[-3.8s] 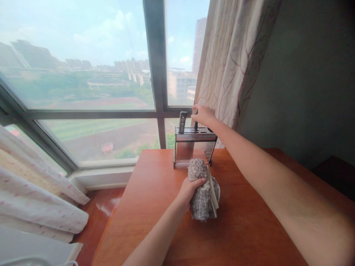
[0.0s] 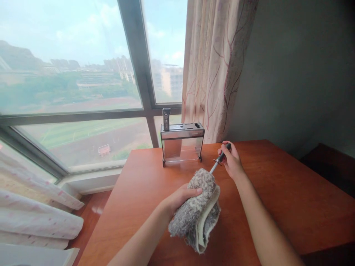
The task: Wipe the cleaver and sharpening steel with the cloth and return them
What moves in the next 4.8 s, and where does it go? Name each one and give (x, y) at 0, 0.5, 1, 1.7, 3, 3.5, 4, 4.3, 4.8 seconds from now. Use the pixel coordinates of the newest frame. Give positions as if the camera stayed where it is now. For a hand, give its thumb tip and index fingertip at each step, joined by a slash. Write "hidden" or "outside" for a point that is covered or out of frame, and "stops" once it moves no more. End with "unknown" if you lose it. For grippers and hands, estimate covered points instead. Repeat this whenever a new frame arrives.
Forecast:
sharpening steel with black handle: (216, 164) (208, 164) (212, 171) (210, 169) (211, 171) (211, 169) (214, 172) (209, 168) (224, 171)
left hand: (202, 192)/(208, 190) (200, 186)/(208, 185) (203, 193)/(209, 193) (204, 191)/(208, 186) (203, 192)/(208, 191) (206, 193)/(210, 189) (206, 197)/(211, 192) (204, 191)/(209, 188) (209, 201)/(210, 197)
right hand: (224, 146)/(225, 144) (213, 157)/(209, 152) (220, 154)/(217, 156) (213, 158)/(214, 157) (222, 157)/(217, 154) (209, 161)/(210, 156) (222, 158)/(217, 154) (210, 162)/(209, 162) (233, 153)/(234, 156)

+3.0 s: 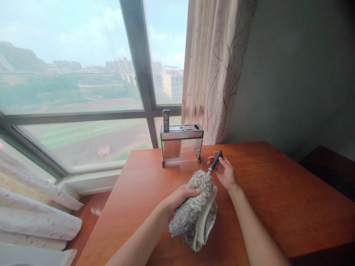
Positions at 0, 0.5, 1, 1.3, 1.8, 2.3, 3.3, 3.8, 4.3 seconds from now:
sharpening steel with black handle: (210, 171) (209, 170) (212, 173) (207, 168) (222, 172) (218, 167) (201, 185) (195, 190) (194, 186)
fluffy grey cloth: (196, 210) (198, 210) (199, 213) (198, 209) (198, 213) (183, 183) (165, 177) (155, 174) (158, 170)
left hand: (201, 193)/(206, 191) (204, 193)/(208, 190) (204, 197)/(209, 193) (202, 191)/(207, 188) (206, 201)/(208, 197) (184, 170)/(184, 170) unknown
right hand: (220, 158)/(216, 155) (208, 162)/(209, 157) (220, 158)/(216, 155) (208, 163)/(208, 162) (231, 154)/(232, 158) (236, 159)/(237, 164) (217, 187)/(217, 190) (211, 192)/(211, 199) (207, 194)/(205, 189)

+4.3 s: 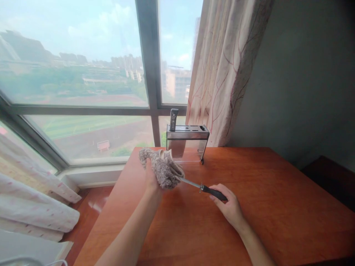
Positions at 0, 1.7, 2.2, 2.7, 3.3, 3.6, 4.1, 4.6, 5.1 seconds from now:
sharpening steel with black handle: (199, 186) (192, 186) (184, 190) (185, 194) (188, 195) (187, 196) (184, 194) (180, 196) (178, 193)
fluffy grey cloth: (163, 168) (174, 168) (162, 167) (167, 171) (169, 173) (168, 173) (166, 170) (163, 170) (159, 168)
left hand: (150, 157)/(161, 151) (171, 163)/(178, 161) (155, 157)/(165, 154) (161, 160)/(172, 160) (160, 161)/(173, 166) (158, 162)/(173, 169) (160, 159)/(173, 160) (157, 158)/(169, 160) (153, 157)/(166, 156)
right hand: (212, 195)/(210, 190) (198, 191)/(194, 196) (199, 208)/(196, 208) (192, 198)/(188, 209) (191, 194)/(187, 208) (190, 193)/(185, 207) (185, 199)/(185, 193) (188, 206)/(181, 210) (189, 211)/(185, 210)

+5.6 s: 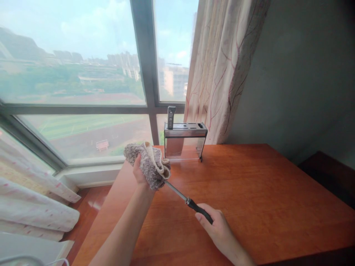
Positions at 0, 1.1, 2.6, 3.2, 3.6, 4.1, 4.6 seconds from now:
sharpening steel with black handle: (185, 198) (179, 191) (177, 195) (179, 194) (177, 191) (178, 191) (174, 191)
fluffy grey cloth: (149, 165) (161, 168) (157, 167) (157, 166) (163, 169) (165, 169) (161, 167)
left hand: (142, 155)/(154, 153) (155, 156)/(168, 156) (147, 155)/(163, 152) (148, 155)/(167, 154) (154, 157)/(171, 160) (156, 157)/(175, 161) (152, 155)/(172, 159)
right hand: (197, 214)/(193, 214) (195, 199)/(183, 209) (193, 205)/(182, 220) (194, 204)/(188, 215) (186, 198)/(183, 211) (184, 200)/(181, 207) (191, 198)/(180, 216)

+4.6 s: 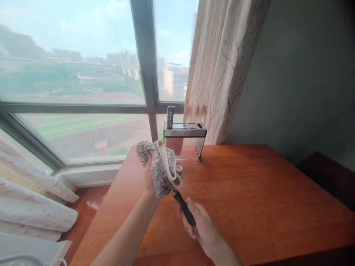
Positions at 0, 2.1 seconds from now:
sharpening steel with black handle: (174, 191) (202, 177)
fluffy grey cloth: (161, 167) (155, 158)
left hand: (152, 155)/(172, 159) (155, 154)/(159, 150)
right hand: (190, 198)/(180, 216) (230, 183)/(223, 181)

